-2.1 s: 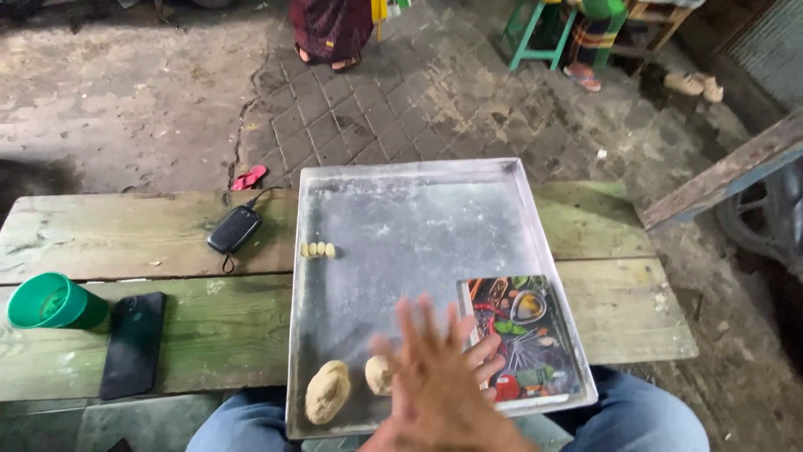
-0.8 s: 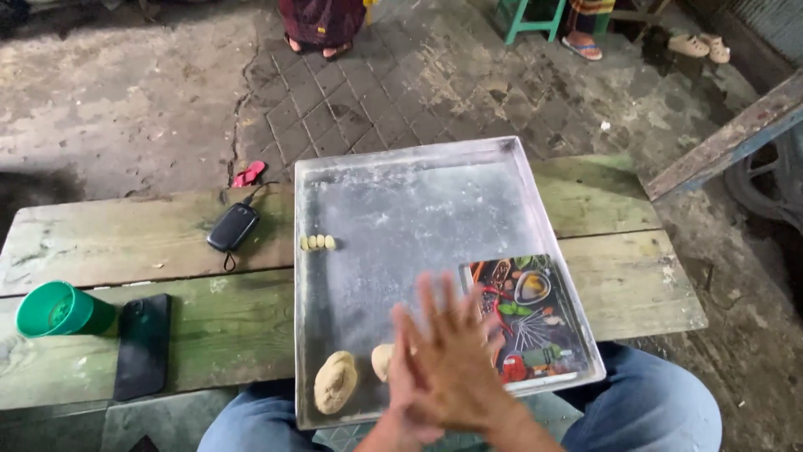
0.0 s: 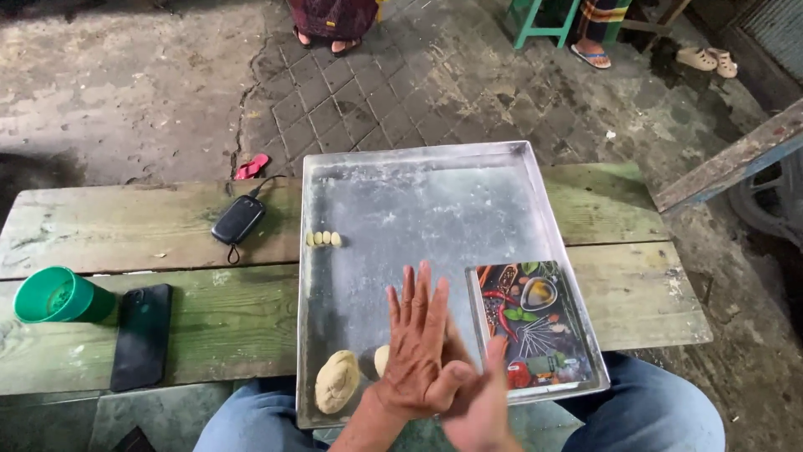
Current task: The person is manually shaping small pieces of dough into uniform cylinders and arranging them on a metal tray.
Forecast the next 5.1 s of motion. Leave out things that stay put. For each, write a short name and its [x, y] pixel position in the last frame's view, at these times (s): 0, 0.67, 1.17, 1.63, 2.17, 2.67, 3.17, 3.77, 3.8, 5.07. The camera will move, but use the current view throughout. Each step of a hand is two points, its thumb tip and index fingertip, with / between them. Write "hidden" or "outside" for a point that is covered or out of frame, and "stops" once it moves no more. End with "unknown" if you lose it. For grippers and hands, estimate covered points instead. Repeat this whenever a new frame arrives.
small oval dough piece: hidden hidden hidden hidden hidden hidden hidden [423, 298] [423, 297] [340, 237]
left hand: [468, 371]/[446, 286] [462, 366]/[444, 278] [427, 367]/[436, 280] [424, 348]/[435, 280] [428, 349]/[443, 286] [416, 333]/[432, 282] [402, 315]/[415, 279] [356, 291]/[404, 270] [356, 290]/[403, 269] [148, 300]/[166, 250]
right hand: [496, 337]/[436, 306] [493, 337]/[425, 311] [504, 341]/[461, 280] [482, 347]/[454, 288] [465, 327]/[457, 276] [449, 316]/[452, 272] [434, 307]/[448, 267] [423, 307]/[421, 296] [421, 308]/[420, 295] [359, 233]/[359, 235]

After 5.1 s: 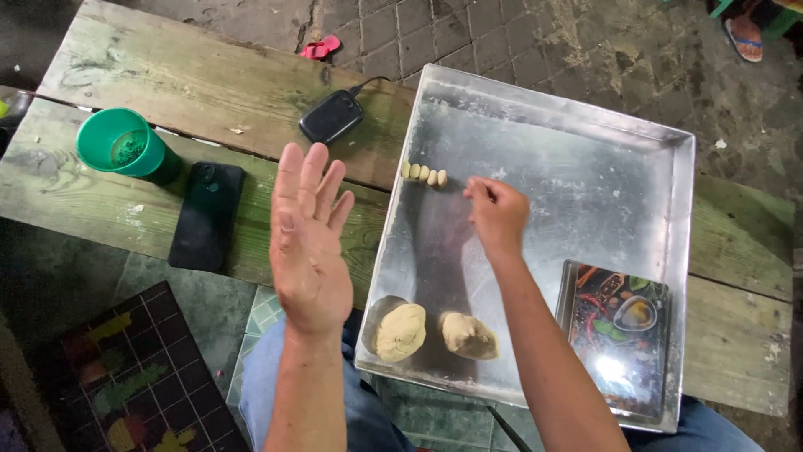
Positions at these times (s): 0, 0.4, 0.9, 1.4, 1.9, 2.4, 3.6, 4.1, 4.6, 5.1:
left hand: [279, 219]/[290, 151] [459, 265]/[455, 222] [452, 345]/[463, 326] [453, 336]/[452, 333] [471, 345]/[463, 324] [472, 349]/[470, 324] [460, 338]/[459, 332] [453, 348]/[449, 326] [454, 339]/[456, 332] [460, 337]/[460, 330]
right hand: [472, 184]/[467, 184] [517, 308]/[514, 302] [480, 344]/[477, 338] [469, 347]/[476, 345] [600, 366]/[605, 358] [631, 343]/[635, 339] [482, 344]/[476, 328] [459, 341]/[460, 337] [582, 368]/[586, 353] [591, 351]/[593, 351]

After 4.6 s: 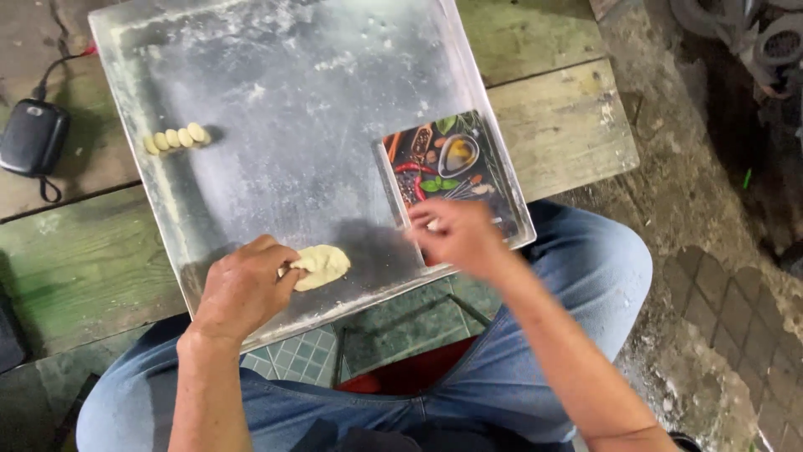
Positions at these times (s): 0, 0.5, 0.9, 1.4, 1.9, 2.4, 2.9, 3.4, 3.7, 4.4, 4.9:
right hand: [410, 236]/[405, 221] [427, 214]/[428, 213] [483, 172]/[476, 174] [491, 164]/[488, 164] [486, 166]/[482, 165] [450, 212]/[442, 215] [349, 300]/[348, 305] [423, 234]/[427, 215] [433, 218]/[429, 211] [334, 267]/[326, 262] [327, 273]/[324, 272]

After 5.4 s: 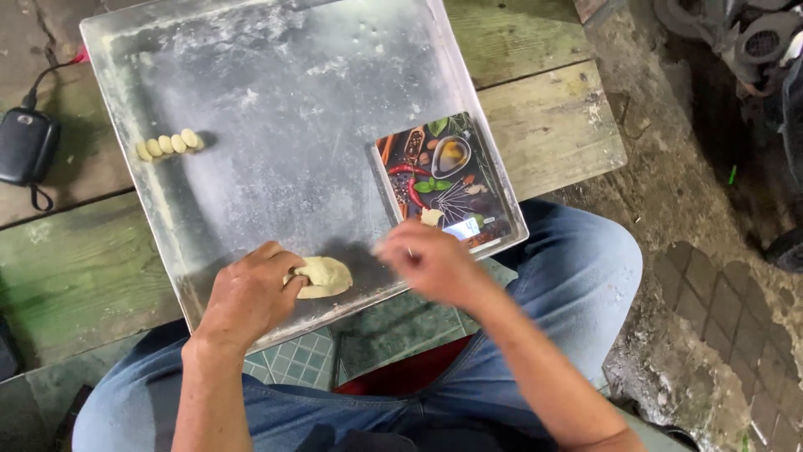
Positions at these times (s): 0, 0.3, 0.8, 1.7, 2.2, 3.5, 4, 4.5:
right hand: [383, 253]/[379, 260] [432, 219]/[438, 222] [494, 184]/[490, 179] [477, 183]/[473, 180] [466, 187]/[464, 183] [472, 183]/[471, 180] [471, 183]/[469, 181] [440, 207]/[439, 192]

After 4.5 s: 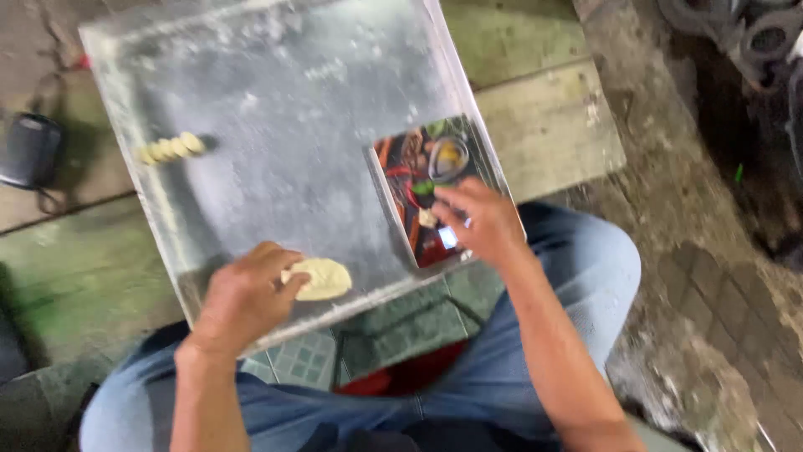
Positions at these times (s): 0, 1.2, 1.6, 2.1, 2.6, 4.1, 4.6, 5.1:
small dough piece: [427, 218] [328, 248] [333, 242] [343, 271] [333, 249] [329, 249] [339, 242] [340, 249]
large dough lump: [320, 279] [312, 310] stops
left hand: [302, 281]/[302, 265] [311, 250]/[320, 245] [313, 255]/[324, 244] [341, 281]/[342, 254] [326, 248]/[327, 254] [325, 250]/[328, 246] [324, 258]/[331, 241] [333, 258]/[336, 251]
right hand: [438, 210]/[437, 195] [334, 244]/[327, 242] [343, 241]/[337, 235] [346, 247]/[353, 267] [331, 255]/[326, 245] [340, 249]/[342, 246] [341, 241]/[355, 240] [346, 250]/[347, 248]

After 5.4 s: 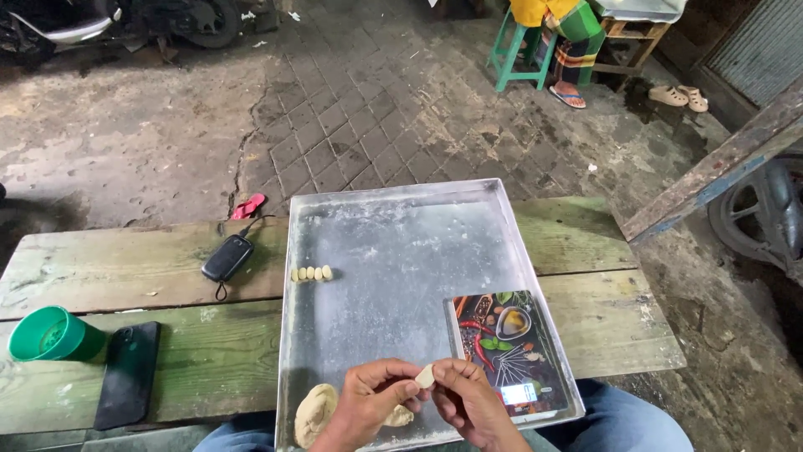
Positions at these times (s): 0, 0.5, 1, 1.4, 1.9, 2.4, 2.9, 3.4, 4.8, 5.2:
small dough piece: [425, 375] [419, 375] [419, 367] [426, 359] [422, 371] [422, 369] [415, 365] hidden [420, 365] [418, 366]
left hand: [418, 384]/[426, 378] [417, 381]/[427, 368] [415, 374]/[415, 370] [419, 374]/[424, 362] [426, 375]/[425, 373] [407, 372]/[417, 368] [414, 366]/[414, 366] [414, 369]/[420, 365] [419, 370]/[426, 365] [411, 367]/[416, 356]
right hand: [436, 366]/[424, 377] [427, 366]/[426, 392] [426, 370]/[422, 372] [430, 364]/[423, 361] [427, 370]/[427, 373] [426, 363]/[423, 374] [426, 370]/[418, 362] [416, 382]/[417, 362] [422, 376]/[424, 368] [423, 376]/[422, 366]

